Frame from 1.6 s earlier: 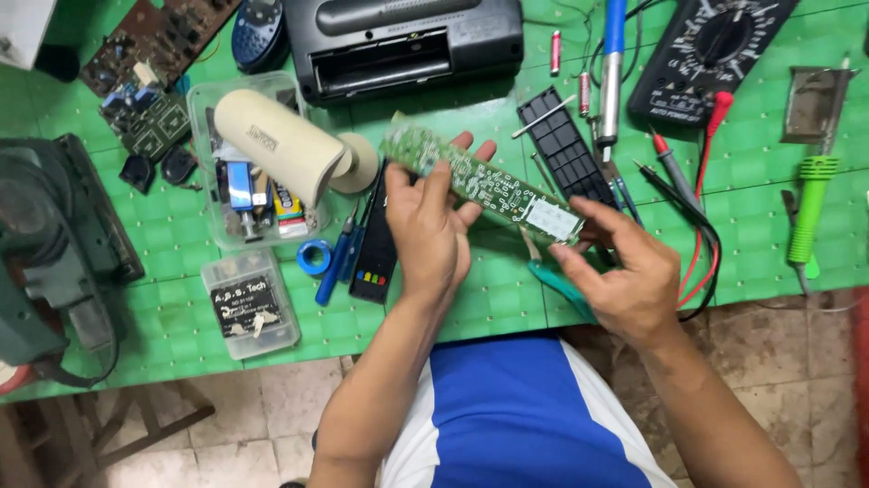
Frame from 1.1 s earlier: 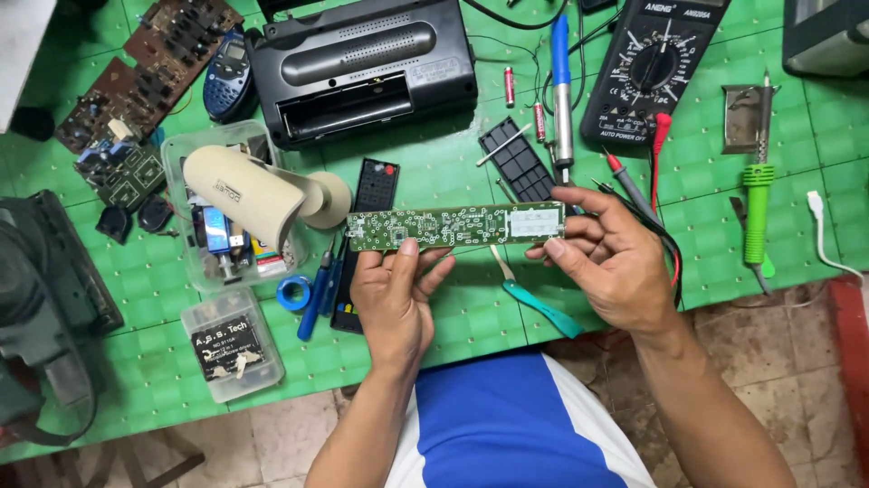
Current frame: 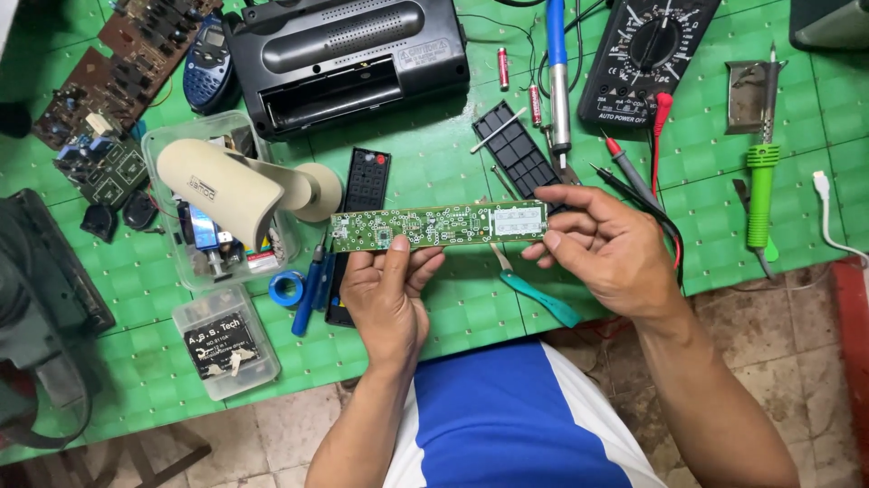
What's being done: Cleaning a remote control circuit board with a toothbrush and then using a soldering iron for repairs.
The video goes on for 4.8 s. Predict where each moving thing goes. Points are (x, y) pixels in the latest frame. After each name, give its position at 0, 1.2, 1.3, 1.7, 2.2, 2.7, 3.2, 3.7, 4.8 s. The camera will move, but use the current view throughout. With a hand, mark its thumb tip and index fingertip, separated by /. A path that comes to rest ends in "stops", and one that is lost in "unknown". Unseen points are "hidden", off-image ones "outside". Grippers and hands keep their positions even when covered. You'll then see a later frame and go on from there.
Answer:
long green remote circuit board: (439, 226) (458, 227) (461, 222) (467, 216) (476, 214) (476, 216) (469, 220) (465, 228) (462, 237)
left hand: (399, 241)/(394, 237) (399, 224)/(418, 219) (404, 225)/(423, 230) (420, 219)/(439, 236) (424, 216)/(448, 242) (422, 219)/(444, 241) (420, 230)/(438, 238) (410, 230)/(422, 228) (425, 254)/(396, 195)
right hand: (550, 237)/(542, 191) (550, 229)/(548, 218) (554, 217)/(551, 224) (559, 205)/(552, 224) (571, 200)/(560, 226) (583, 199)/(561, 235) (585, 199)/(564, 225) (583, 216)/(556, 216) (588, 234)/(558, 199)

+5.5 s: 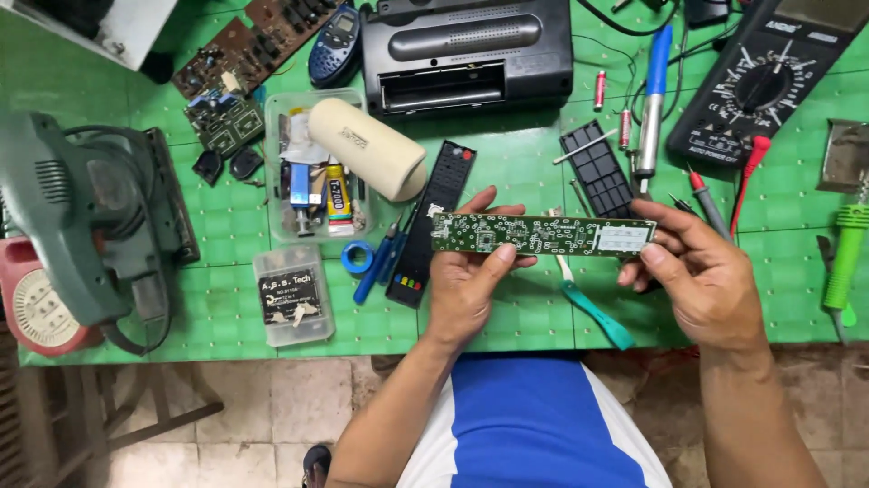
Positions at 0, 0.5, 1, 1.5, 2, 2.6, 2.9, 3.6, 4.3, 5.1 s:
long green remote circuit board: (543, 236) (546, 242) (544, 241) (568, 237) (571, 239) (578, 241) (580, 242) (572, 244) (567, 248) (569, 253)
left hand: (512, 246)/(493, 193) (512, 255)/(495, 207) (484, 241)/(489, 273) (475, 244)/(469, 226) (469, 245)/(469, 229) (465, 239)/(471, 219) (474, 242)/(467, 220) (474, 238)/(474, 211) (475, 237)/(473, 214) (464, 243)/(472, 198)
right hand: (647, 248)/(640, 204) (650, 248)/(640, 211) (648, 250)/(638, 214) (670, 250)/(662, 212) (671, 253)/(664, 217) (678, 257)/(672, 218) (681, 269)/(682, 229) (672, 271)/(670, 234) (667, 280)/(668, 245) (665, 285)/(675, 253)

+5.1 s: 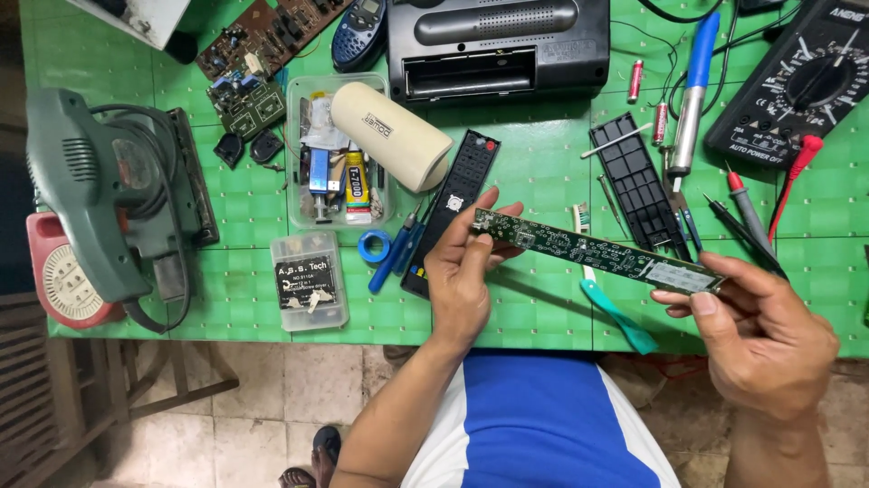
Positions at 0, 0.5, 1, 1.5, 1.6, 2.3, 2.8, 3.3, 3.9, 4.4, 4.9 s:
long green remote circuit board: (595, 252) (601, 250) (600, 253) (600, 253) (600, 253) (599, 253) (595, 247) (592, 238) stops
left hand: (485, 238)/(495, 191) (483, 229)/(487, 194) (485, 229)/(487, 204) (486, 227)/(487, 201) (485, 228)/(486, 200) (485, 223)/(496, 213) (487, 223)/(486, 218) (487, 215)/(491, 215) (484, 215)/(489, 212) (486, 218)/(483, 186) (489, 210)/(494, 210)
right hand: (696, 291)/(709, 257) (700, 286)/(716, 254) (696, 287)/(713, 254) (701, 290)/(714, 259) (699, 290)/(714, 258) (697, 290)/(710, 259) (689, 281)/(702, 251) (685, 268)/(697, 237) stops

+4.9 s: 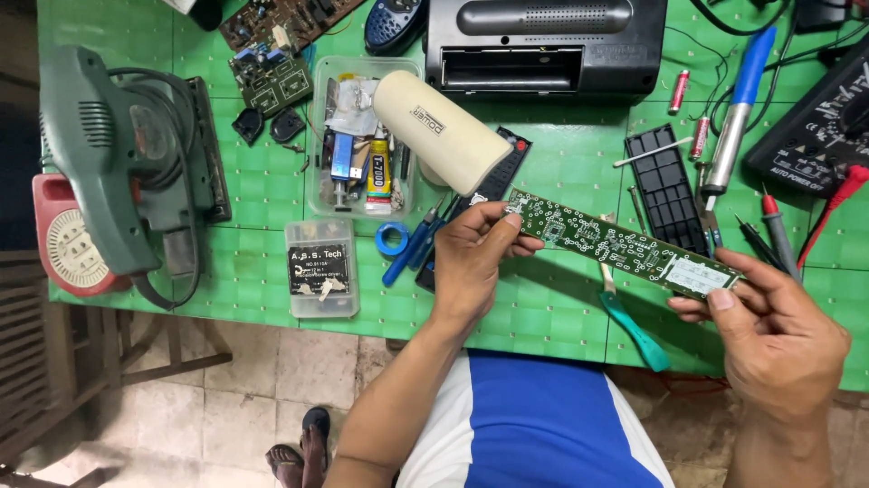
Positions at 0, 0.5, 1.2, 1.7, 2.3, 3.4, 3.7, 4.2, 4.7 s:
long green remote circuit board: (621, 247) (620, 245) (617, 248) (621, 246) (613, 251) (599, 251) (589, 255) stops
left hand: (517, 214)/(522, 213) (520, 214)/(522, 211) (505, 225)/(521, 206) (514, 223)/(522, 211) (528, 218)/(510, 238) (526, 214)/(525, 224) (516, 212)/(517, 225) (516, 216)/(516, 231) (514, 222)/(515, 234)
right hand: (719, 287)/(725, 255) (717, 287)/(726, 255) (719, 282)/(720, 249) (718, 284)/(722, 249) (710, 287)/(712, 253) (695, 285)/(695, 251) (725, 284)/(699, 251) (715, 272)/(697, 253) (712, 269)/(694, 254)

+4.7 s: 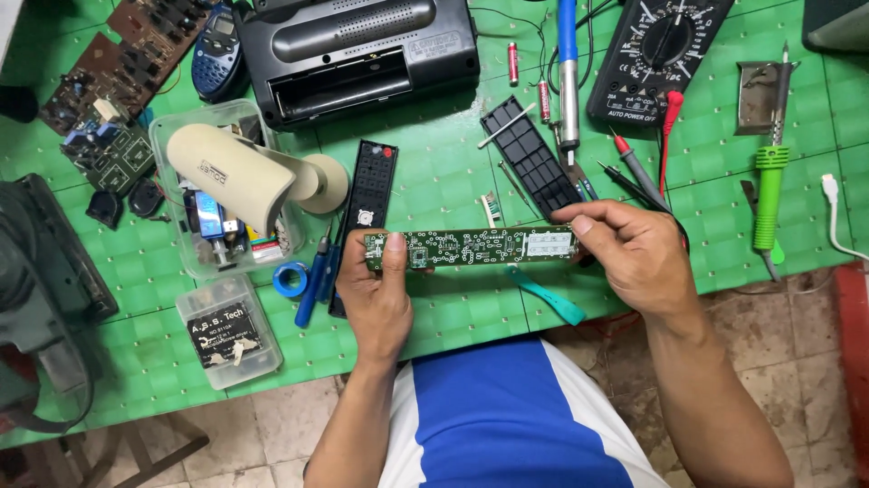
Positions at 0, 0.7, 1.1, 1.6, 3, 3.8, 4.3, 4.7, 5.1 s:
long green remote circuit board: (471, 248) (447, 209) (424, 196) (423, 194) (423, 196) (429, 198) stops
left hand: (389, 233)/(395, 244) (478, 247)/(473, 224) (438, 233)/(440, 219) (448, 237)/(448, 223) (451, 244)/(450, 232) (454, 241)/(454, 227) (450, 240)/(449, 228) (449, 246)/(450, 233) (452, 237)/(452, 225)
right hand: (577, 223)/(559, 214) (547, 247)/(529, 226) (547, 267)/(529, 252) (513, 265)/(504, 264) (512, 261)/(504, 269) (515, 265)/(508, 272) (514, 263)/(506, 275) (517, 269)/(512, 276) (515, 264)/(504, 274)

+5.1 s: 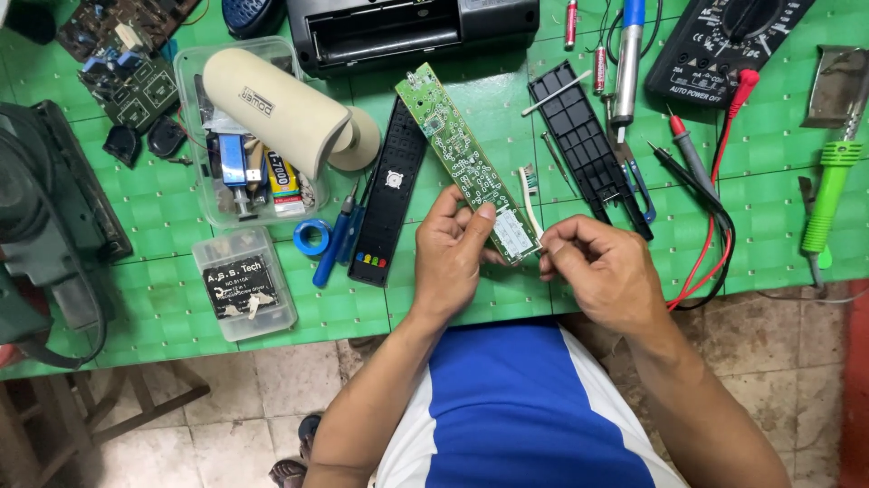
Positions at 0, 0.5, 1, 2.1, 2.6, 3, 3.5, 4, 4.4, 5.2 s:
long green remote circuit board: (468, 163) (463, 161) (473, 167) (479, 192) stops
teal and white toothbrush: (543, 245) (543, 245) (543, 245) (543, 245) (543, 245) (543, 245) (543, 245) (543, 251) (538, 213) (532, 197)
small blue solder spool: (312, 237) (312, 237) (312, 237) (312, 237) (312, 237) (312, 237) (312, 237) (299, 238) (300, 241) (277, 257)
left hand: (484, 208)/(485, 195) (484, 210)/(483, 198) (482, 222)/(481, 198) (481, 230)/(460, 191) (489, 224)/(456, 194) (476, 229)/(461, 223) (362, 266)/(353, 255) (317, 257)/(308, 223) (312, 262)/(304, 226) (290, 258)/(260, 240)
right hand: (550, 242)/(537, 251) (546, 238)/(535, 247) (552, 259)/(547, 253) (666, 261)/(662, 254) (729, 248)/(729, 245) (756, 246)/(755, 244) (693, 246)/(688, 244) (555, 275)/(565, 258) (548, 235)/(559, 229) (538, 223)/(555, 215)

